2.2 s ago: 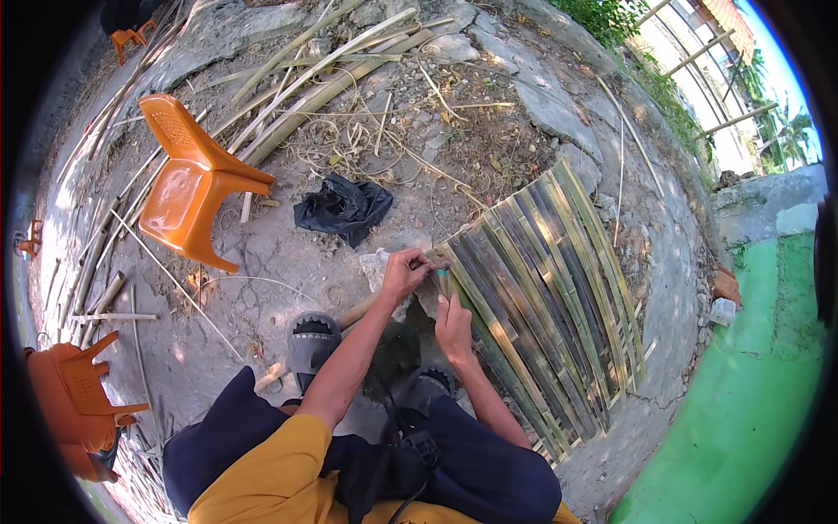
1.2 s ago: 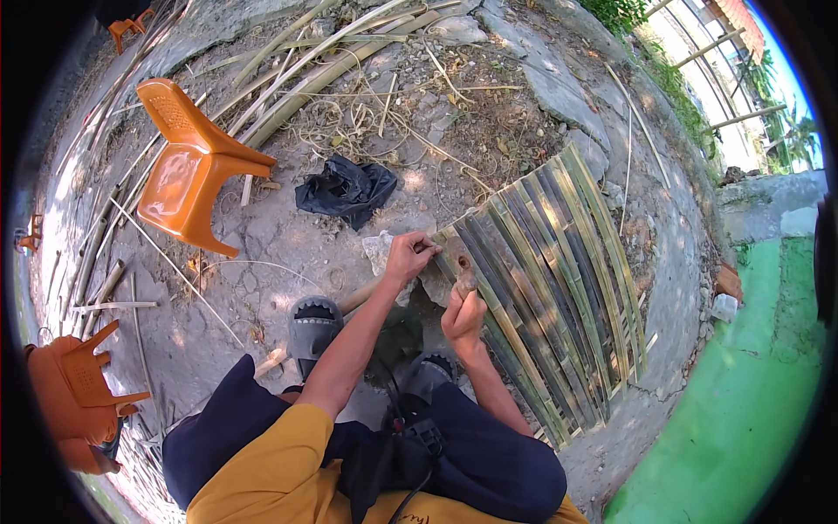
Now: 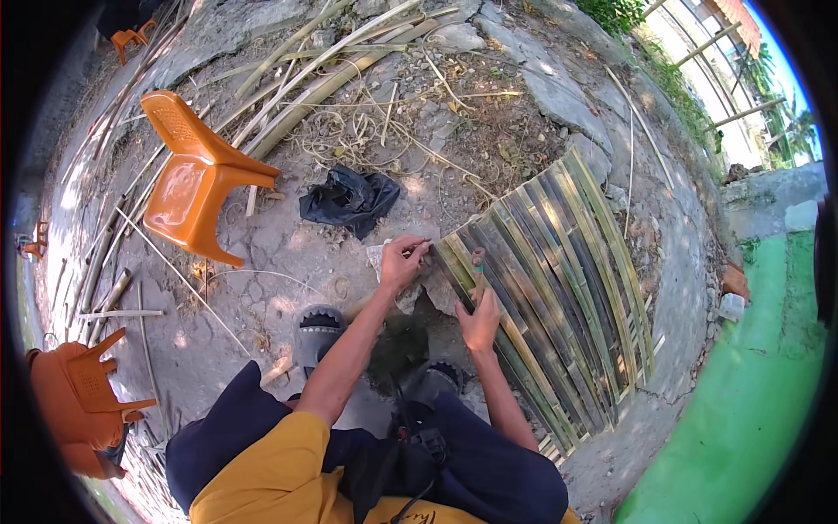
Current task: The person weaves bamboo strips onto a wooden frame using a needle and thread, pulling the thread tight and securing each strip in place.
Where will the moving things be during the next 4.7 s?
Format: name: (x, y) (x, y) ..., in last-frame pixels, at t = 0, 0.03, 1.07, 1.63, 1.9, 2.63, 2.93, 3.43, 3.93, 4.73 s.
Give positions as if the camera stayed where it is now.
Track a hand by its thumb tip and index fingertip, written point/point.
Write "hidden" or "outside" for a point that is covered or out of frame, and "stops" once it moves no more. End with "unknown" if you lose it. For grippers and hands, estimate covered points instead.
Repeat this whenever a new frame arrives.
hammer with teal-banded handle: (479, 282) (478, 281) (482, 288) (482, 287) (481, 286) (449, 275) (451, 276) (448, 278) (486, 292) (503, 338)
dark bamboo slat: (495, 343) (495, 343) (498, 345) (499, 347) (500, 346) (494, 348) (494, 349) (491, 350) (503, 353) (511, 377)
left hand: (426, 241)/(427, 238) (426, 242)/(427, 238) (428, 244)/(428, 243) (427, 247)/(429, 242) (428, 248)/(431, 242) (431, 253)/(431, 248) (431, 254)/(433, 248) (432, 255)/(430, 249) (435, 252)/(429, 246) (438, 293)/(445, 286)
right hand: (460, 298)/(476, 296) (460, 298)/(476, 296) (463, 302)/(478, 301) (462, 302)/(478, 299) (462, 302)/(479, 299) (450, 286)/(451, 279) (450, 286)/(453, 284) (446, 290)/(452, 286) (469, 311)/(487, 302) (483, 347)/(500, 347)

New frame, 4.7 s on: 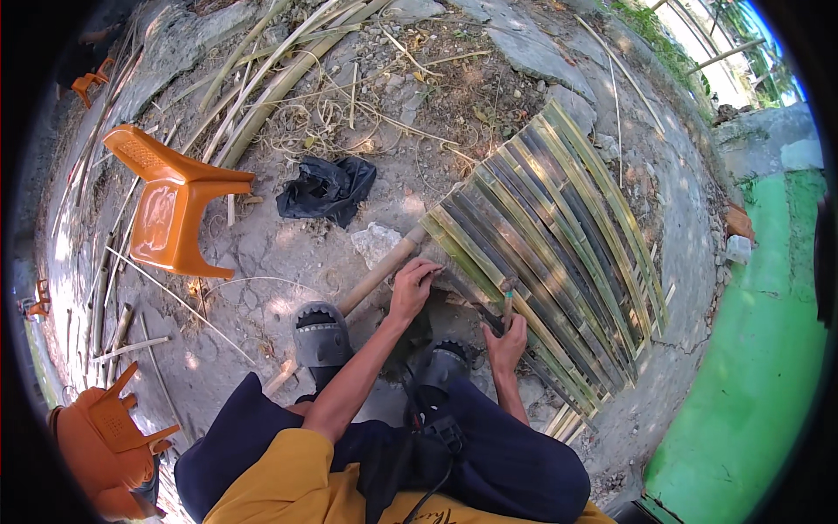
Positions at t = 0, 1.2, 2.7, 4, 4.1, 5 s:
hammer with teal-banded handle: (508, 307) (484, 257) (476, 254) (479, 269) (476, 288) (467, 302)
left hand: (434, 270)/(440, 261) (441, 274)/(442, 266) (450, 278)/(447, 262) (454, 274)/(451, 273) (452, 274)/(448, 274) (448, 272)/(442, 273)
right hand: (489, 318)/(506, 317) (461, 271)/(478, 267) (455, 275)/(473, 266) (471, 278)/(477, 283) (473, 295)/(475, 299) (466, 314)/(468, 314)

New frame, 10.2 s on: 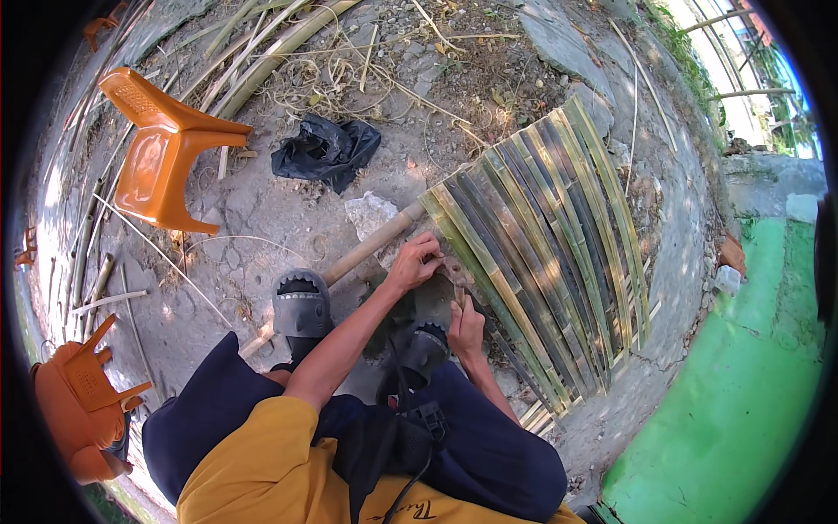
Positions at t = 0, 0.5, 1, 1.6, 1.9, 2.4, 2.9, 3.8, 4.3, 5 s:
hammer with teal-banded handle: (458, 290) (454, 285) (454, 285) (452, 283) (453, 285) (480, 290) (480, 289) (475, 279) (462, 248) (458, 248)
dark bamboo slat: (496, 335) (496, 334) (496, 333) (495, 334) (496, 336) (498, 338) (500, 336) (487, 335) (483, 303) (480, 300)
left hand: (441, 256)/(433, 251) (440, 256)/(432, 251) (437, 255)/(433, 250) (437, 255)/(432, 250) (437, 255)/(432, 251) (443, 255)/(433, 251) (441, 267)/(437, 235) (430, 258)/(427, 248) (419, 214)/(409, 201) (418, 215)/(411, 192)
right hand: (450, 299)/(454, 299) (450, 293)/(454, 292) (453, 294)/(457, 292) (448, 292)/(452, 294) (450, 294)/(455, 293) (467, 291)/(471, 298) (469, 303)/(483, 300) (456, 302)/(471, 299) (451, 265)/(462, 259) (454, 264)/(465, 254)

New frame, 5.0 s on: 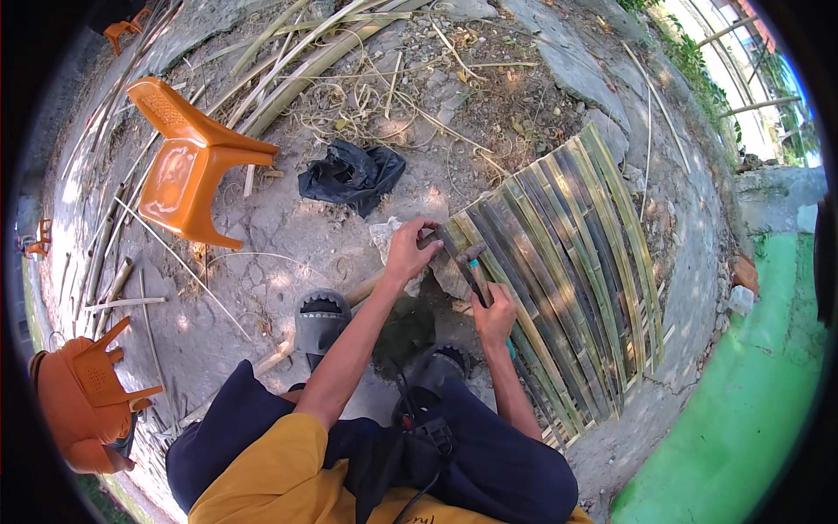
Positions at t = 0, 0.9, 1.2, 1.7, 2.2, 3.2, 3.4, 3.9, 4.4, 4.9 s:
hammer with teal-banded handle: (479, 275) (481, 277) (482, 271) (467, 256) (470, 256) (491, 266) (501, 274) (491, 271) (481, 266) (498, 273)
dark bamboo slat: (499, 326) (502, 327) (504, 329) (504, 329) (507, 331) (507, 334) (511, 335) (511, 342) (502, 340) (513, 337)
left hand: (442, 242)/(436, 220) (451, 237)/(440, 221) (449, 238)/(441, 224) (446, 237)/(442, 222) (450, 237)/(442, 223) (448, 236)/(440, 220) (448, 235)/(439, 219) (442, 229)/(430, 217) (406, 235)/(429, 213) (447, 247)/(438, 227)
right hand: (475, 291)/(486, 282) (475, 291)/(487, 281) (477, 284)/(484, 278) (466, 270)/(470, 258) (466, 268)/(469, 261) (474, 277)/(484, 280) (479, 287)/(496, 290) (472, 289)/(491, 285) (468, 285)/(487, 282) (479, 293)/(499, 292)

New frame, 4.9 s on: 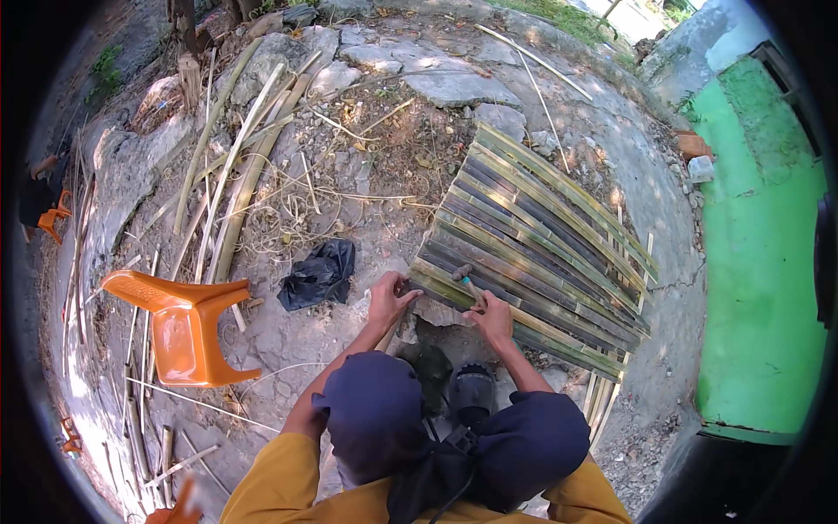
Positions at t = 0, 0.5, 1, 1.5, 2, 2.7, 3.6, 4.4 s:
hammer with teal-banded handle: (471, 288) (480, 289) (516, 312) (522, 310) (447, 311) (453, 296) (444, 274) (455, 293)
dark bamboo slat: (512, 330) (519, 335) (510, 333) (506, 324) (505, 327) (498, 318) (497, 314) (503, 320)
right hand: (465, 311)/(481, 302) (479, 307)/(488, 300) (502, 323)/(510, 318) (508, 315)/(517, 318) (455, 318)/(455, 309) (458, 298)/(455, 287) (445, 304)/(454, 277) (461, 294)/(464, 287)

